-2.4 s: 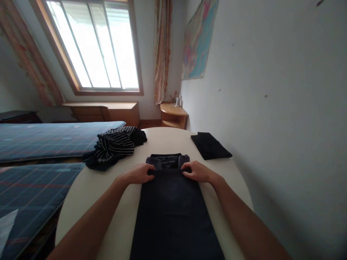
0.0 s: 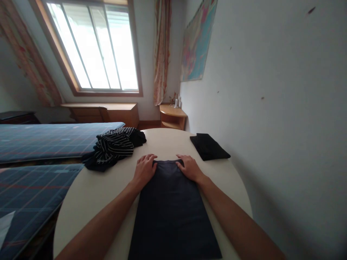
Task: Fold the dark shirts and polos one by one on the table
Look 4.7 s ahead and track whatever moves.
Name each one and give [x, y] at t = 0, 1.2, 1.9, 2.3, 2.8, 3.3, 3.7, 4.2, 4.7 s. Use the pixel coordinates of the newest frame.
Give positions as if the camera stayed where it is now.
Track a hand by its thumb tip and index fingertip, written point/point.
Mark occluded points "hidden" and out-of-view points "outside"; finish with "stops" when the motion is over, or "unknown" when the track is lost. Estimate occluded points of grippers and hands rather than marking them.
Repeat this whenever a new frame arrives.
navy polo shirt with white trim: [172, 205] [174, 180] [175, 180] [175, 182] [172, 185] [170, 186] [171, 183] stops
left hand: [155, 162]/[158, 157] [172, 178]/[170, 164] [177, 200]/[190, 187] [177, 177]/[179, 177] [172, 180]/[169, 166] [172, 178]/[168, 164] [177, 184]/[173, 167] [178, 189]/[175, 168] [182, 195]/[180, 173]
right hand: [177, 162]/[176, 156] [174, 166]/[174, 158] [181, 162]/[184, 156] [181, 165]/[185, 158] [180, 166]/[183, 158] [181, 165]/[185, 158] [187, 163]/[192, 160] [189, 162]/[194, 163] [191, 162]/[188, 159]

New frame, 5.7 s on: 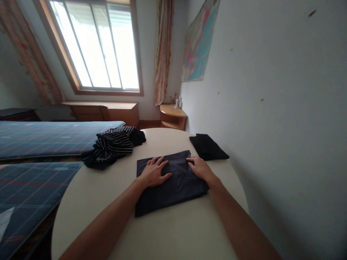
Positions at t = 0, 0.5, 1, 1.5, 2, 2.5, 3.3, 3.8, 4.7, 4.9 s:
navy polo shirt with white trim: [171, 182] [172, 183] [174, 180] [164, 181] [157, 183] [158, 183] [159, 185] [169, 185] [170, 180] [171, 179]
left hand: [171, 175]/[168, 161] [178, 205]/[177, 173] [158, 170]/[158, 163] [148, 156]/[149, 158] [143, 153]/[141, 155] [147, 160]/[146, 157] [148, 161]/[149, 157] [155, 165]/[153, 156] [165, 171]/[161, 162] [165, 169]/[163, 161]
right hand: [189, 162]/[186, 159] [190, 162]/[187, 159] [191, 157]/[188, 152] [166, 153]/[163, 149] [137, 180]/[137, 175] [138, 196]/[140, 176] [143, 193]/[144, 177] [169, 166]/[166, 165] [176, 166]/[181, 170] [177, 164]/[182, 169]

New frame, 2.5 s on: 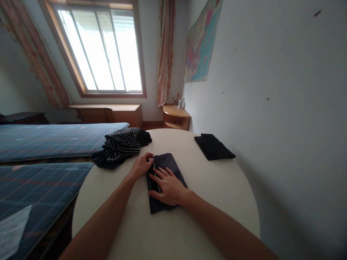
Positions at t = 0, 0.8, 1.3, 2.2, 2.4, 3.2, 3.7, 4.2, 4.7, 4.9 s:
navy polo shirt with white trim: [167, 182] [168, 184] [177, 183] [178, 179] [179, 178] [193, 169] [206, 142] [214, 145] [216, 143] [215, 142]
left hand: [155, 159]/[154, 156] [156, 160]/[156, 157] [163, 164]/[160, 156] [173, 170]/[168, 161] [172, 169]/[170, 161] [174, 173]/[174, 162] [170, 173]/[171, 165] stops
right hand: [148, 194]/[149, 175] [154, 191]/[153, 176] [176, 166]/[173, 165] [183, 165]/[188, 169] [184, 163]/[189, 168] [195, 156]/[192, 152] [202, 132]/[199, 128] [215, 138]/[214, 134] [201, 141]/[201, 139] [181, 156]/[182, 151]

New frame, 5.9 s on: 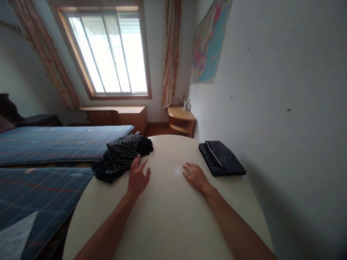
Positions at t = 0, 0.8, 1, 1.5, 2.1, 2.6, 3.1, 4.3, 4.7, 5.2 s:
black shirt with white stripes: [123, 154] [132, 151] [139, 153] [145, 161] [146, 175] [150, 178] [146, 180] [153, 170] [150, 169] [150, 177]
left hand: [148, 168]/[148, 159] [155, 174]/[158, 164] [166, 185]/[173, 176] [156, 176]/[156, 165] [164, 181]/[168, 176] [170, 198]/[172, 176] [165, 179]/[169, 178] [162, 152]/[164, 143] [164, 153]/[157, 137] [168, 168]/[162, 151]
right hand: [184, 172]/[183, 166] [181, 176]/[179, 164] [175, 191]/[172, 169] [181, 171]/[181, 170] [190, 165]/[188, 164] [196, 168]/[189, 163] [193, 164]/[192, 164] [193, 146]/[196, 140] [186, 154]/[187, 141] [192, 147]/[193, 138]

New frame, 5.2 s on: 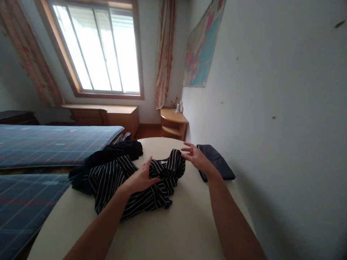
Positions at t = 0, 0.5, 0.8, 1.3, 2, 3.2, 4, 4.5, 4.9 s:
black shirt with white stripes: [138, 184] [136, 186] [143, 175] [138, 177] [143, 171] [153, 168] [159, 174] [158, 173] [158, 166]
left hand: [157, 174]/[152, 156] [152, 180]/[157, 171] [147, 159]/[147, 152] [159, 178]/[164, 178] [159, 174]/[160, 162] [146, 185]/[148, 172] [141, 174]/[138, 168] [136, 181]/[138, 177] [121, 148]/[121, 145]
right hand: [183, 152]/[185, 142] [178, 178]/[176, 170] [190, 153]/[189, 147] [178, 176]/[175, 172] [180, 173]/[177, 167] [179, 182]/[175, 174] [191, 160]/[193, 158] [189, 177]/[189, 165] [199, 149]/[200, 146]

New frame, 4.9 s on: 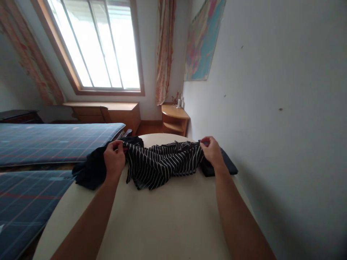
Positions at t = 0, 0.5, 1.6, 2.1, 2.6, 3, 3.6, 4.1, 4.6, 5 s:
black shirt with white stripes: [159, 162] [163, 166] [165, 184] [165, 195] [166, 194] [165, 203] [162, 223] [162, 222] [158, 205] [153, 198]
left hand: [122, 143]/[122, 141] [134, 166]/[130, 150] [107, 163]/[109, 151] [130, 201]/[135, 193] [144, 226]/[145, 227] [140, 246]/[144, 246] [137, 241]/[146, 222] [137, 194]/[141, 188] [135, 162]/[132, 151] [122, 142]/[118, 140]
right hand: [202, 144]/[202, 140] [195, 158]/[197, 151] [227, 160]/[219, 154] [204, 189]/[201, 185] [178, 228]/[178, 220] [183, 246]/[182, 244] outside/[173, 241] [181, 239]/[174, 215] [165, 186]/[165, 171] [160, 180]/[162, 166]

